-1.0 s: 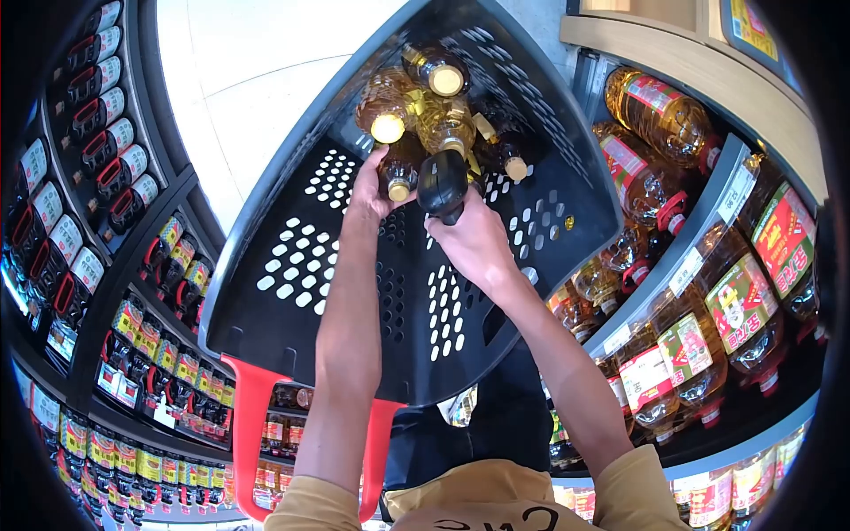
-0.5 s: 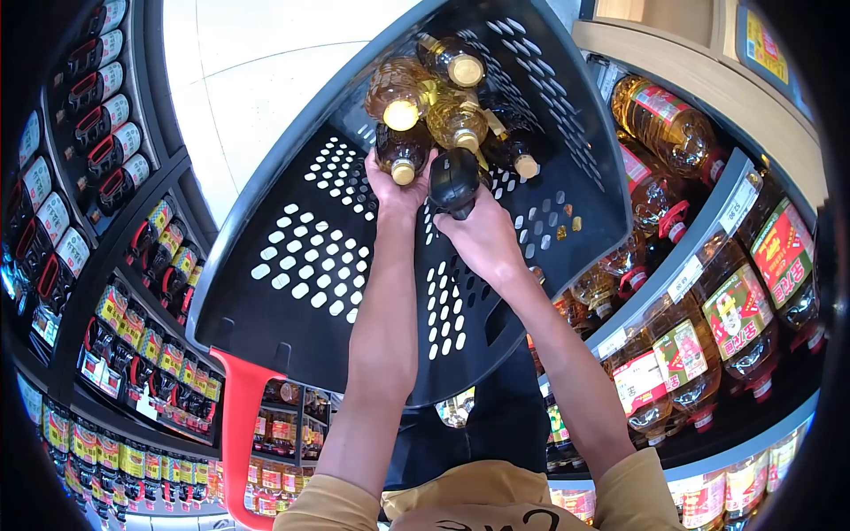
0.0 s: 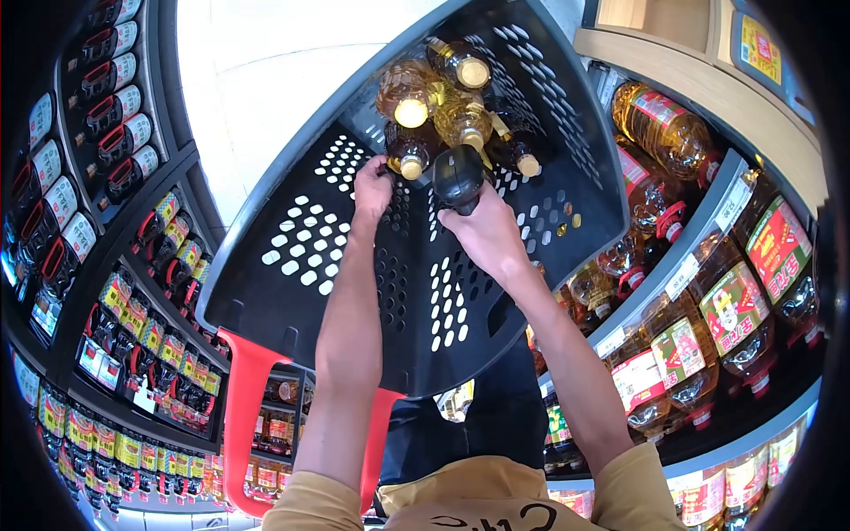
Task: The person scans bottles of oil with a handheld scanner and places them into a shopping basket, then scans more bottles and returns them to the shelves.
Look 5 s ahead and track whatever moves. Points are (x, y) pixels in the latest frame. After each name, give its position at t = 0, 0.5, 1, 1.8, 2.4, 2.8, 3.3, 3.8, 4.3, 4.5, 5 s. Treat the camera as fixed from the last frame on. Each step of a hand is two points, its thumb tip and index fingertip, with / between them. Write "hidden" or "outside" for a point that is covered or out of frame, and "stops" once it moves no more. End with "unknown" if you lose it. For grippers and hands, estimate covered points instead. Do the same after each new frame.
yellow-label oil bottle with handle: (409, 147) (405, 150) (397, 150) (502, 200) hidden hidden outside outside outside outside outside
black handheld barcode scanner: (458, 178) (437, 158) (440, 145) (619, 227) hidden hidden outside outside outside hidden outside
left hand: (389, 177)/(394, 160) (393, 173)/(397, 167) (399, 179)/(406, 169) (494, 259)/(497, 233) outside outside outside outside outside unknown
right hand: (448, 213)/(462, 192) (430, 193)/(446, 172) (440, 180)/(455, 165) (576, 276)/(599, 236) outside outside outside outside outside outside outside

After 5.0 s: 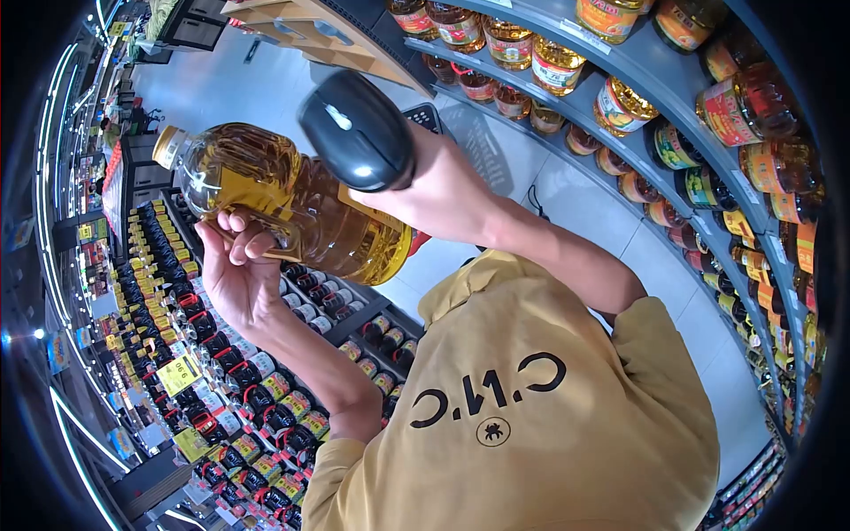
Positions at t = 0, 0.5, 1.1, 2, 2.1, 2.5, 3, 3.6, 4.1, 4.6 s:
yellow-label oil bottle with handle: (290, 202) (291, 202) (298, 259) (333, 298) (332, 300) (309, 232) (313, 192) (339, 197) (382, 173) (378, 164)
black handheld barcode scanner: (357, 130) (430, 163) (434, 168) (428, 187) (427, 187) (426, 161) (411, 161) (395, 161) (401, 154) (404, 146)
left hand: (193, 229)/(215, 214) (184, 235)/(208, 226) (217, 323)/(233, 316) (290, 334)/(295, 317) (293, 333)/(295, 314) (276, 294)/(276, 256) (328, 191)/(357, 200) (333, 196)/(348, 198) (388, 192)/(399, 195) (377, 184)/(372, 181)
right hand: (356, 197)/(355, 144) (424, 209)/(416, 182) (432, 214)/(410, 182) (426, 238)/(411, 197) (422, 236)/(409, 191) (430, 198)/(419, 185) (441, 180)/(414, 179) (467, 197)/(441, 194) stops

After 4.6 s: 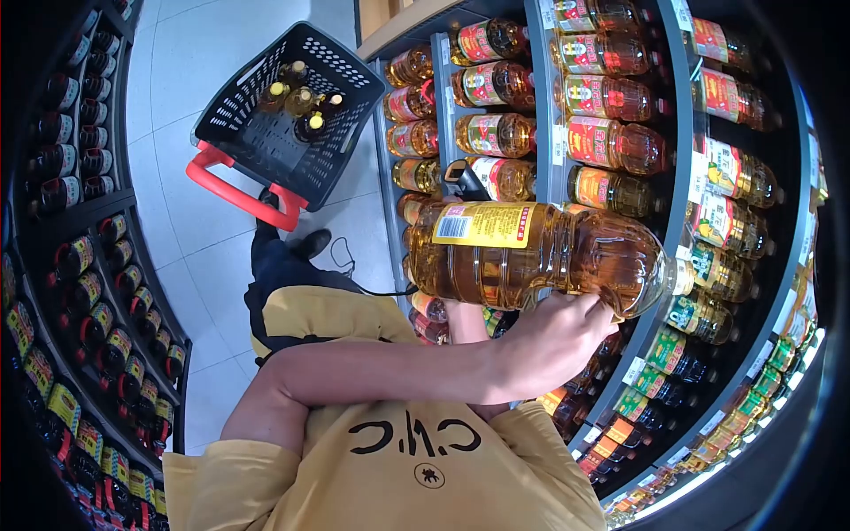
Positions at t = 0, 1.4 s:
yellow-label oil bottle with handle: (542, 255) (559, 277)
left hand: (604, 337)/(595, 323) (578, 355)/(584, 345)
right hand: (485, 281)/(459, 255) (478, 262)/(449, 236)

